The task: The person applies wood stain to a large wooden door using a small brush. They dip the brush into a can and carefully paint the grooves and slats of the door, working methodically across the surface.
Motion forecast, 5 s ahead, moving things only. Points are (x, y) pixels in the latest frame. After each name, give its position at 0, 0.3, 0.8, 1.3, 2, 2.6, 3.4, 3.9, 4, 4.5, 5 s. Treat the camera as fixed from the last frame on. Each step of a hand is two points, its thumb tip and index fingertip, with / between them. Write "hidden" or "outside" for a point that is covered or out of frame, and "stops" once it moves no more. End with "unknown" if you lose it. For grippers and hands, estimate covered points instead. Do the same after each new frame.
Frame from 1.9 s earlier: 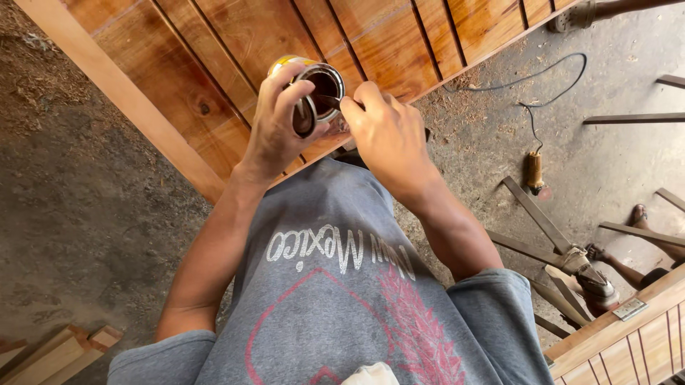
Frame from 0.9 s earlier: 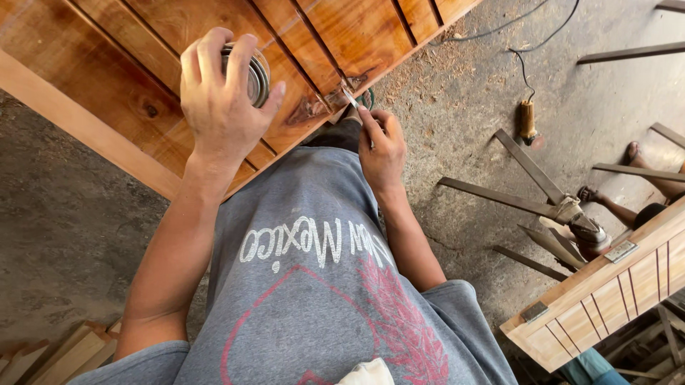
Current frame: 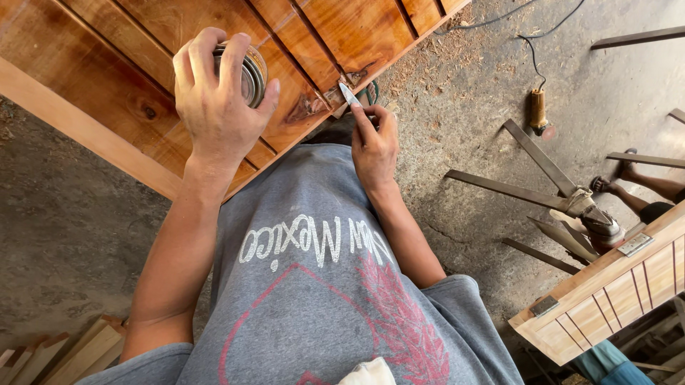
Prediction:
small knife-like applicator with dark handle: (355, 104) (354, 103) (356, 104) (354, 100) (346, 100) (346, 102) (353, 108) (365, 118) (360, 117) (346, 104) (346, 107)
right hand: (359, 125)/(356, 103) (356, 126)/(355, 105) (357, 125)/(356, 103) (355, 121)/(354, 102) (350, 121)/(349, 101) (349, 122)/(348, 103) (354, 127)/(354, 110) (373, 134)/(373, 119) (365, 132)/(365, 115) (358, 124)/(350, 106) (358, 124)/(347, 107)

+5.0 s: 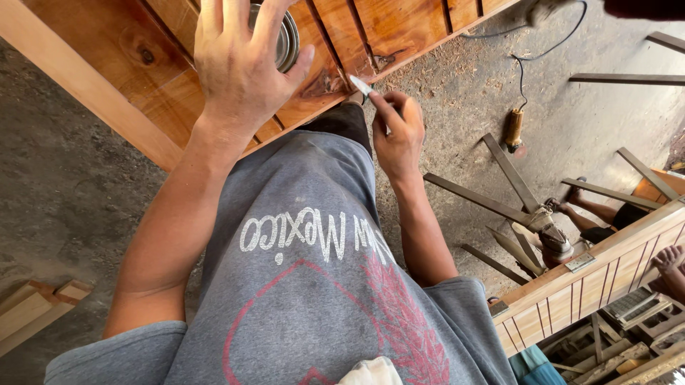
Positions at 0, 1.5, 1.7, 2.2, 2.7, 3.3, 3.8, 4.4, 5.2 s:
small knife-like applicator with dark handle: (369, 92) (380, 83) (380, 112) (383, 108) (387, 83) (394, 94) (420, 91) (390, 78) (392, 83)
left hand: (303, 48)/(284, 3) (299, 57)/outside (297, 52)/outside (297, 54)/(287, 6) (294, 53)/(277, 7) (295, 52)/(279, 6) (295, 52)/outside (292, 47)/outside (294, 47)/outside
right hand: (378, 112)/(372, 91) (379, 107)/(382, 89) (382, 127)/(384, 111) (394, 120)/(394, 104) (395, 107)/(392, 88) (400, 112)/(399, 95) (422, 115)/(427, 94) (396, 103)/(395, 81) (399, 107)/(398, 88)

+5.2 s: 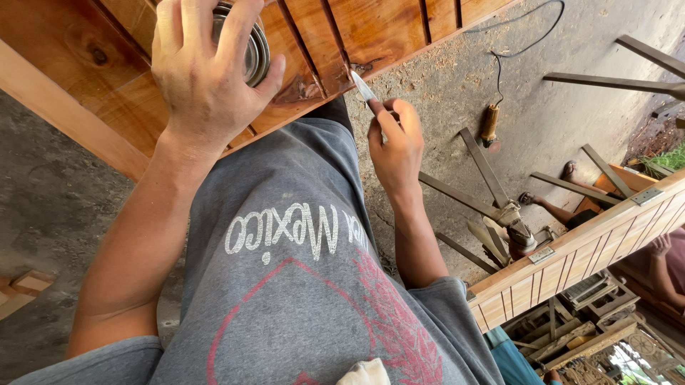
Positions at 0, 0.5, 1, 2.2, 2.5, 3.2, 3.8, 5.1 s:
small tin can with yellow label: (255, 45) (252, 40) (250, 41) (253, 42) (253, 37) (256, 45) (256, 35) (271, 38)
round metal can lid: (246, 48) (243, 45) (241, 46) (243, 47) (245, 46) (200, 38) (231, 34) (259, 46)
small knife-like applicator with dark handle: (369, 95) (365, 89) (364, 87) (363, 104) (393, 111) (328, 51) (400, 77) (382, 82)
left hand: (265, 62)/(258, 6) (263, 65)/(250, 6) (262, 62)/(247, 7) (265, 62)/(254, 9) (276, 54)/(252, 10) (205, 49)/outside (277, 24)/outside (286, 49)/(273, 12)
right hand: (375, 120)/(375, 102) (371, 114)/(370, 96) (373, 114)/(372, 94) (375, 121)/(371, 105) (392, 115)/(388, 99) (364, 61)/(350, 40) (403, 92)/(411, 67) (389, 105)/(391, 86)

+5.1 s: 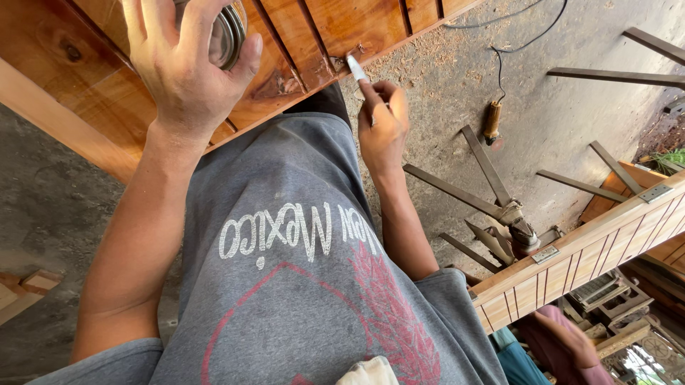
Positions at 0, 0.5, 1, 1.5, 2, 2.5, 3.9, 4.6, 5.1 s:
small knife-like applicator with dark handle: (360, 75) (377, 66) (357, 78) (354, 78) (354, 68) (356, 63) (373, 59) (364, 69) (371, 72)
left hand: (246, 38)/outside (249, 35)/(226, 1) (245, 38)/(222, 2) (246, 37)/outside (245, 35)/(222, 0) (246, 35)/(222, 0) (247, 34)/outside (255, 34)/outside (261, 35)/outside
right hand: (369, 99)/(368, 78) (379, 95)/(380, 72) (366, 101)/(362, 81) (370, 99)/(359, 79) (370, 87)/(353, 69) (375, 83)/(360, 66) (383, 87)/(379, 66) (366, 95)/(366, 72) (376, 94)/(375, 79)

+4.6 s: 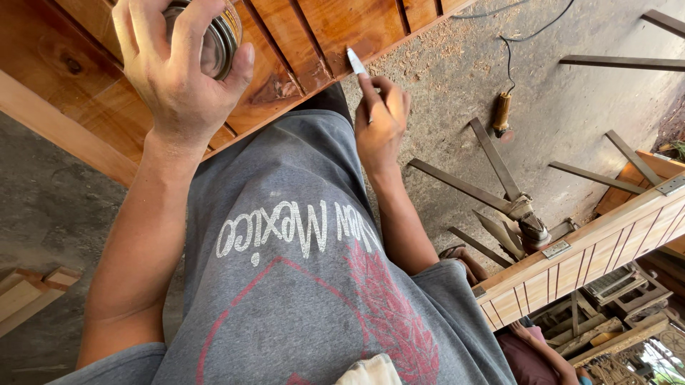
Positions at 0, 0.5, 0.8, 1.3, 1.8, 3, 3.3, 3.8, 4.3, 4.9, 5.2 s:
small tin can with yellow label: (222, 32) (220, 33) (221, 33) (216, 36) (214, 36) (216, 30) (217, 27) (262, 7) outside outside outside
round metal can lid: (208, 43) (205, 44) (207, 44) (203, 45) (202, 46) (197, 44) (199, 44) (236, 28) outside stops
small knife-like applicator with dark handle: (361, 71) (369, 72) (384, 55) (351, 64) (352, 81) (425, 79) (471, 59) outside outside outside outside
left hand: (244, 45)/(217, 11) (250, 45)/(219, 7) (250, 44)/(220, 9) (246, 44)/(217, 7) (245, 44)/(214, 6) (250, 50)/(208, 11) (239, 61)/(195, 1) (266, 41)/outside outside outside outside
right hand: (364, 96)/(362, 73) (374, 95)/(373, 80) (390, 83)/(390, 63) (371, 84)/(365, 65) (371, 102)/(361, 88) (426, 98)/(433, 79) (466, 82)/(479, 61) (539, 17)/outside outside outside outside

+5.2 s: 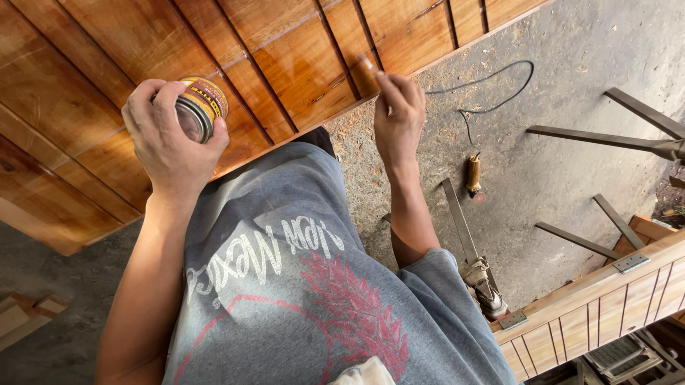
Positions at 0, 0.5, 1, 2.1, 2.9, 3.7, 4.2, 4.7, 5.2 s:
small tin can with yellow label: (201, 104) (202, 105) (203, 104) (205, 105) (193, 106) (193, 103) (187, 103) (194, 102) (194, 102)
small knife-like applicator with dark handle: (372, 70) (371, 64) (362, 73) (385, 100) (388, 68) (386, 65) (403, 45) (384, 73) (391, 75)
right hand: (381, 92)/(378, 74) (381, 93)/(378, 71) (377, 98)/(374, 80) (393, 122)/(398, 112) (396, 84)/(395, 74) (397, 82)/(398, 71) (405, 73)/(406, 57) (389, 93)/(391, 76) (397, 95)/(401, 73)

